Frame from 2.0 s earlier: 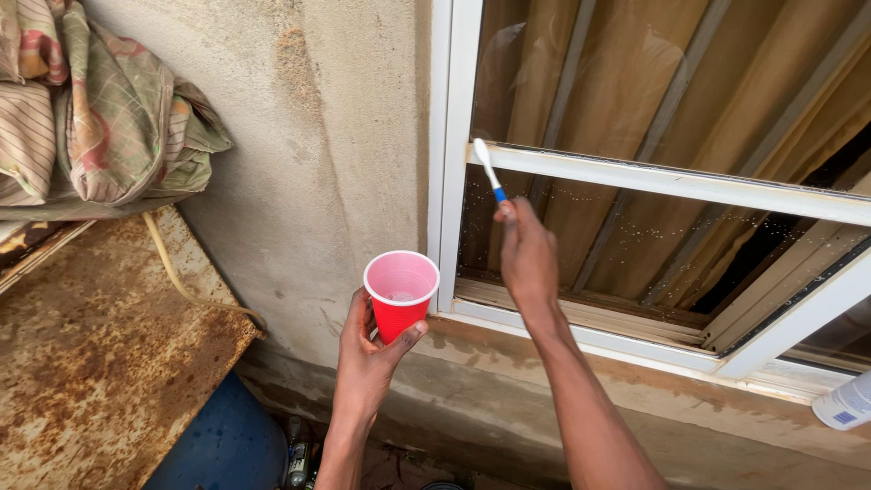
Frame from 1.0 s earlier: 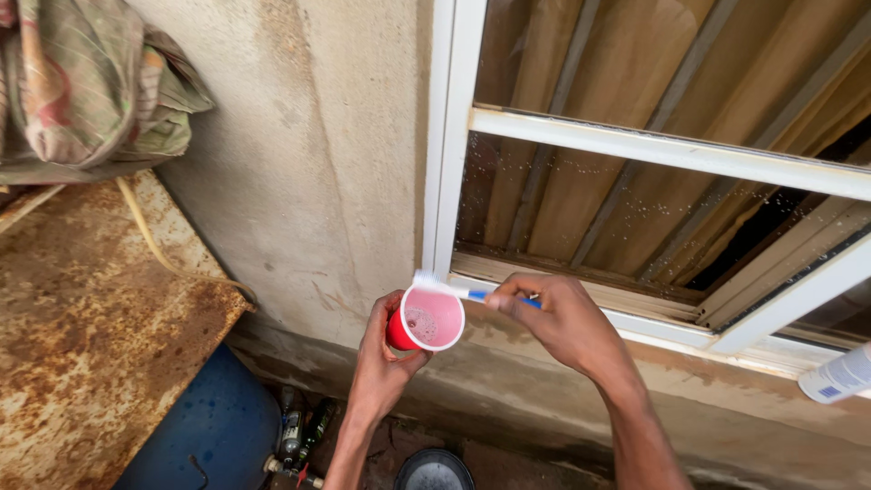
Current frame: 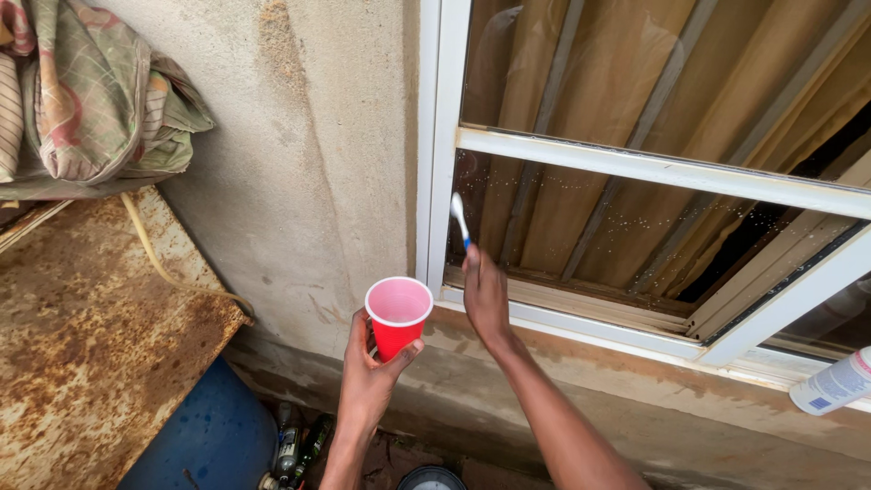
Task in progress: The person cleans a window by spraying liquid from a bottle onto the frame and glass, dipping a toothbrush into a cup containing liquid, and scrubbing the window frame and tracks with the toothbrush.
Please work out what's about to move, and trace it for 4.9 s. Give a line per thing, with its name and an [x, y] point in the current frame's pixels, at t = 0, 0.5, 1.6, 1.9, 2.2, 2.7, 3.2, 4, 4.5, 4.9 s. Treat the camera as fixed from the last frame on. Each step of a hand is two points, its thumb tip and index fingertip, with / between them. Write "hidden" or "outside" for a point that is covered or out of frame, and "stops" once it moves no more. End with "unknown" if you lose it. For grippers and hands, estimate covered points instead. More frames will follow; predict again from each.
red plastic cup: [399, 316] [401, 343] [531, 363] [580, 377] [605, 385] [615, 389] [616, 390] [575, 390] [591, 397] [594, 397]
blue and white toothbrush: [465, 234] [452, 310] [650, 358] [695, 366] [711, 370] [717, 372] [706, 375] [683, 371] [709, 375] [619, 352]
left hand: [422, 341]/[386, 300] [421, 367]/[391, 330] [547, 393]/[521, 351] [598, 412]/[569, 360] [621, 421]/[589, 366] [633, 426]/[598, 367] [634, 427]/[599, 371] [598, 425]/[564, 375] [609, 434]/[579, 383] [613, 434]/[581, 383]
right hand: [475, 248]/[467, 270] [459, 320]/[458, 334] [656, 377]/[649, 396] [701, 383]/[695, 396] [717, 383]/[714, 397] [730, 390]/[726, 400] [715, 390]/[705, 412] [687, 386]/[669, 409] [718, 392]/[707, 418] [630, 372]/[618, 396]

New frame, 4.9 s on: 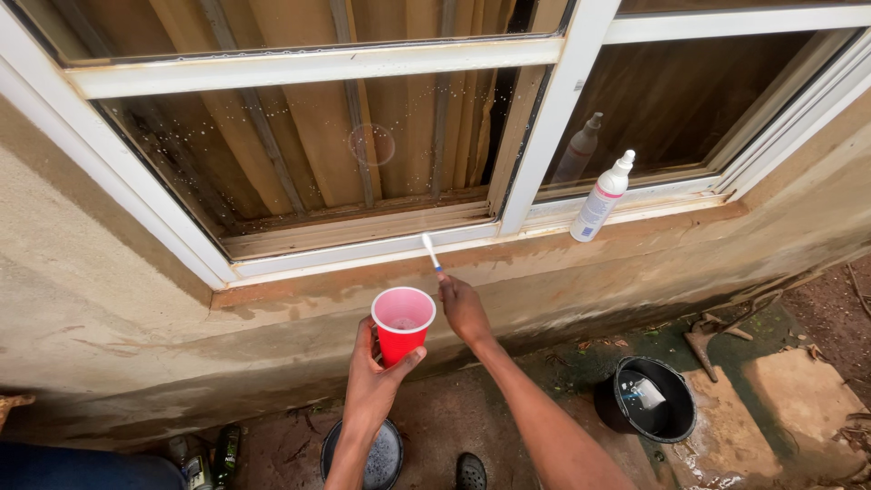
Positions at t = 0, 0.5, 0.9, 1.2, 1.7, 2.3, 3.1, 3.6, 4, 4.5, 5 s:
red plastic cup: [403, 323] [389, 326] [402, 312] [412, 301] [416, 297] [412, 291] [422, 279] [425, 315] [427, 307] [437, 269] [436, 273]
blue and white toothbrush: [435, 261] [519, 240] [525, 229] [540, 206] [534, 206] [540, 193] [526, 191] [486, 291] [465, 313] [532, 219] [539, 205]
left hand: [425, 349]/[391, 313] [411, 352]/[377, 315] [425, 338]/[388, 298] [433, 330]/[399, 290] [437, 329]/[403, 287] [434, 319]/[399, 278] [443, 310]/[408, 266] [429, 346]/[405, 296] [432, 344]/[418, 288] [457, 301]/[421, 255] [454, 303]/[422, 260]
right hand: [449, 275]/[448, 300] [527, 245]/[536, 261] [536, 235]/[539, 247] [551, 221]/[560, 237] [543, 222]/[551, 241] [557, 208]/[561, 222] [527, 204]/[528, 224] [497, 306]/[509, 311] [483, 328]/[485, 324] [537, 240]/[536, 228] [548, 226]/[545, 219]

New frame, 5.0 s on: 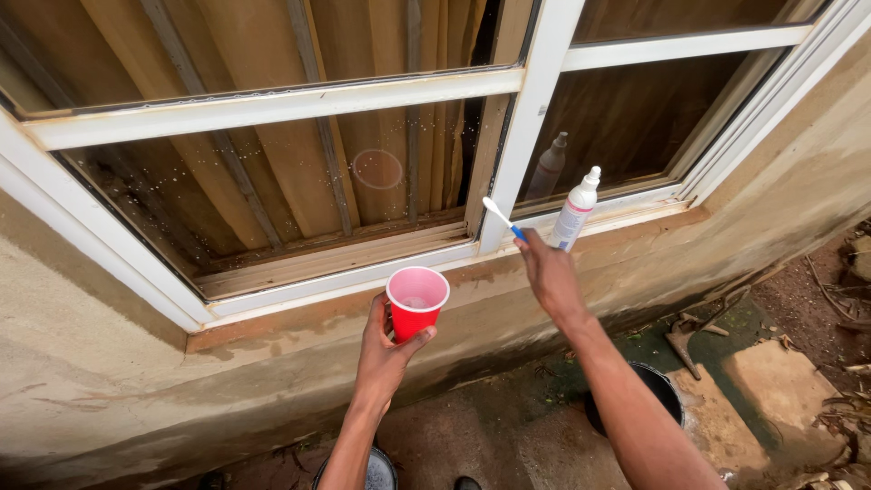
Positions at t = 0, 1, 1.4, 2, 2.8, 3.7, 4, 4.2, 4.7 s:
red plastic cup: [416, 302] [414, 271] [415, 265] [405, 247] [391, 273] [330, 305] [208, 351] [123, 403] outside
blue and white toothbrush: [512, 226] [526, 222] [520, 169] [534, 157] [513, 149] [424, 138] [313, 160] [208, 186] [123, 238]
left hand: [437, 331]/[402, 289] [436, 302]/[402, 259] [437, 299]/[402, 251] [432, 286]/[389, 231] [417, 306]/[377, 259] [361, 338]/[322, 298] [254, 374]/[196, 341] [179, 419]/[114, 391] outside/[21, 484]
right hand: [523, 246]/[519, 239] [532, 233]/[533, 233] [533, 188]/[540, 191] [544, 168]/[544, 159] [511, 166]/[512, 187] [440, 118]/[405, 151] [312, 141]/[283, 187] [199, 169]/[178, 220] [114, 260]/[144, 297]

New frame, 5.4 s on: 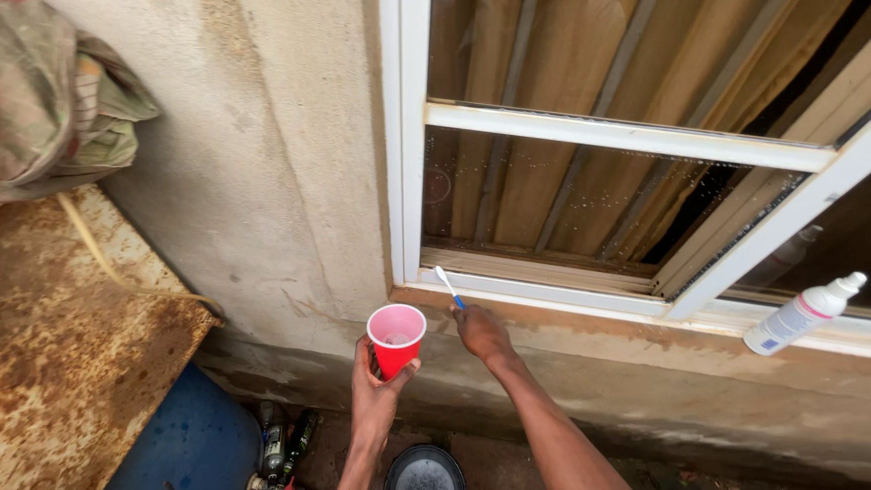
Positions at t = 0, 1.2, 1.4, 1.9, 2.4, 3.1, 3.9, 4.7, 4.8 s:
red plastic cup: [396, 338] [563, 351] [568, 350] [576, 350] [594, 354] [596, 357] [593, 353] [622, 342] [623, 343]
blue and white toothbrush: [453, 294] [671, 333] [653, 331] [668, 335] [677, 336] [667, 344] [650, 374] [705, 306] [709, 305]
left hand: [416, 362]/[384, 330] [580, 380]/[548, 336] [585, 379]/[550, 334] [597, 380]/[559, 335] [614, 385]/[580, 341] [613, 385]/[579, 338] [602, 389]/[583, 339] [635, 373]/[609, 328] [634, 373]/[607, 326]
right hand: [451, 306]/[462, 322] [661, 343]/[662, 362] [657, 342]/[652, 360] [669, 347]/[663, 359] [684, 354]/[675, 368] [674, 356]/[667, 366] [663, 390]/[658, 398] [719, 305]/[718, 304] [716, 302]/[718, 301]

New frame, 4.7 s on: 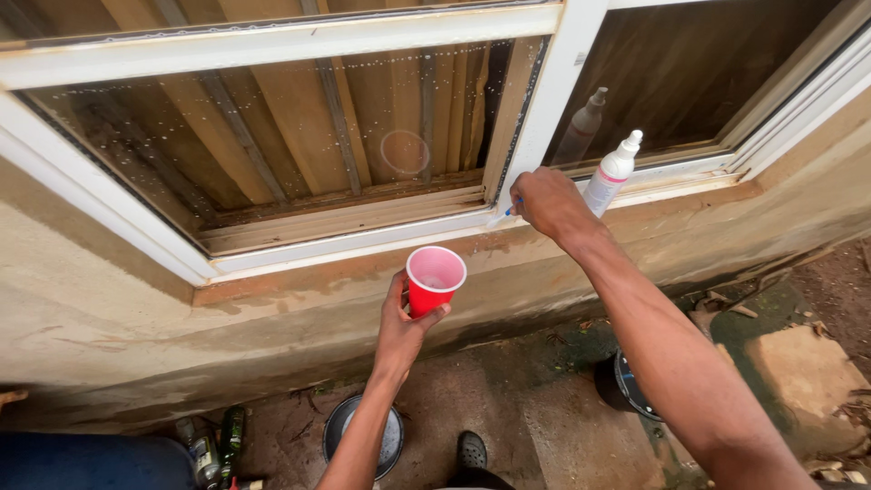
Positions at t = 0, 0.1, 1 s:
red plastic cup: [434, 279] [435, 280] [401, 290]
blue and white toothbrush: [508, 212] [510, 210] [490, 208]
left hand: [450, 308]/[422, 267] [450, 308]/[419, 266] [420, 321]/[385, 276]
right hand: [518, 208]/[519, 206] [515, 206]/[517, 203] [499, 197]/[505, 198]

